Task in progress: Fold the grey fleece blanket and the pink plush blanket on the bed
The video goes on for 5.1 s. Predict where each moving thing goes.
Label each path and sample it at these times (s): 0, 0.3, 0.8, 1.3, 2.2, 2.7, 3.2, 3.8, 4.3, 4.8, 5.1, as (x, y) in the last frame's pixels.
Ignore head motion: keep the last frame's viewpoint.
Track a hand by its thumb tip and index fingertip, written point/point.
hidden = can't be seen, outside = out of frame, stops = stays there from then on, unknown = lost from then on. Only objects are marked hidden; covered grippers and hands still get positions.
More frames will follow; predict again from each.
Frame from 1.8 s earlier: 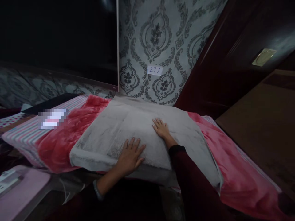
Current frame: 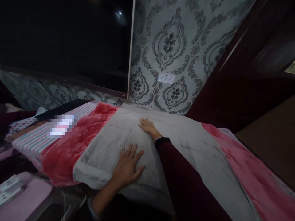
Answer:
left hand: (142, 167)/(143, 152) (142, 165)/(143, 151) (144, 164)/(144, 149) (139, 161)/(138, 148) (158, 161)/(156, 149) (170, 162)/(170, 151) (156, 140)/(157, 132) (144, 131)/(142, 125) (160, 134)/(161, 128) (152, 130)/(147, 124) (142, 131)/(137, 125)
right hand: (138, 124)/(139, 120) (156, 135)/(156, 129) (161, 161)/(161, 148) (184, 176)/(184, 164) (184, 172)/(180, 158) (182, 165)/(183, 153) (174, 145)/(175, 134) (166, 144)/(167, 136) (167, 133)/(165, 127) stops

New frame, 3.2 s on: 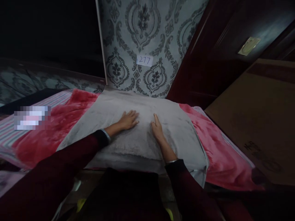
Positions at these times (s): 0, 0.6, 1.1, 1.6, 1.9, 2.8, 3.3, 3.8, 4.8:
left hand: (137, 122)/(138, 115) (126, 116)/(125, 111) (141, 117)/(142, 112) (134, 114)/(129, 109) (124, 116)/(119, 111) (138, 121)/(136, 114) (138, 120)/(139, 115) (130, 122)/(129, 115) (118, 139)/(118, 129)
right hand: (152, 123)/(153, 115) (146, 124)/(147, 118) (147, 115)/(145, 110) (146, 116)/(145, 112) (146, 117)/(146, 112) (143, 116)/(143, 111) (143, 122)/(141, 116) (150, 131)/(149, 124) (155, 144)/(155, 135)

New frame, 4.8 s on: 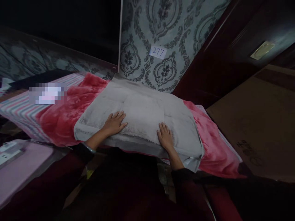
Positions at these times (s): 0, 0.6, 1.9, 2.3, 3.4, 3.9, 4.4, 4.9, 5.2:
left hand: (127, 123)/(126, 115) (143, 112)/(144, 106) (137, 103)/(135, 98) (127, 106)/(126, 101) (123, 116)/(122, 112) (122, 116)/(121, 113) unknown
right hand: (159, 131)/(159, 124) (147, 111)/(147, 106) (150, 106)/(151, 103) (156, 115)/(159, 111) (162, 133)/(162, 130) (162, 133)/(161, 127) (159, 135)/(160, 132) (157, 136)/(160, 132) (168, 135)/(175, 127)

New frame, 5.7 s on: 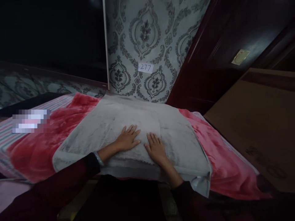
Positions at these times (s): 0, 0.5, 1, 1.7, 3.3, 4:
left hand: (139, 142)/(139, 132) (135, 129)/(136, 121) (132, 126)/(130, 118) (131, 118)/(132, 114) (112, 136)/(111, 128) (113, 140)/(110, 129)
right hand: (145, 145)/(147, 135) (145, 124)/(147, 118) (137, 125)/(134, 120) (134, 120)/(132, 115) (164, 151)/(164, 146) (155, 161)/(160, 159)

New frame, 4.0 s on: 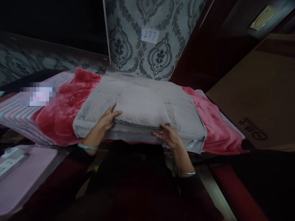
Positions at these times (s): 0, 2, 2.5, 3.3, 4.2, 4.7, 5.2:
small folded grey fleece blanket: (142, 106) (142, 106) (142, 106) (142, 106) (142, 106) (139, 112) (139, 102)
right hand: (160, 125)/(164, 125) (155, 120)/(159, 115) (166, 124)/(166, 119) (151, 106)/(150, 99) (162, 126)/(161, 123) (157, 131)/(159, 131) (165, 120)/(145, 117)

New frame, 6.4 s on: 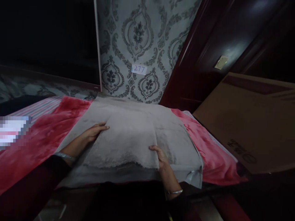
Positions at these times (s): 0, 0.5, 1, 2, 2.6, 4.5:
small folded grey fleece blanket: (128, 136) (151, 128) outside outside outside hidden
right hand: (149, 146)/(145, 146) (197, 154)/(189, 145) unknown

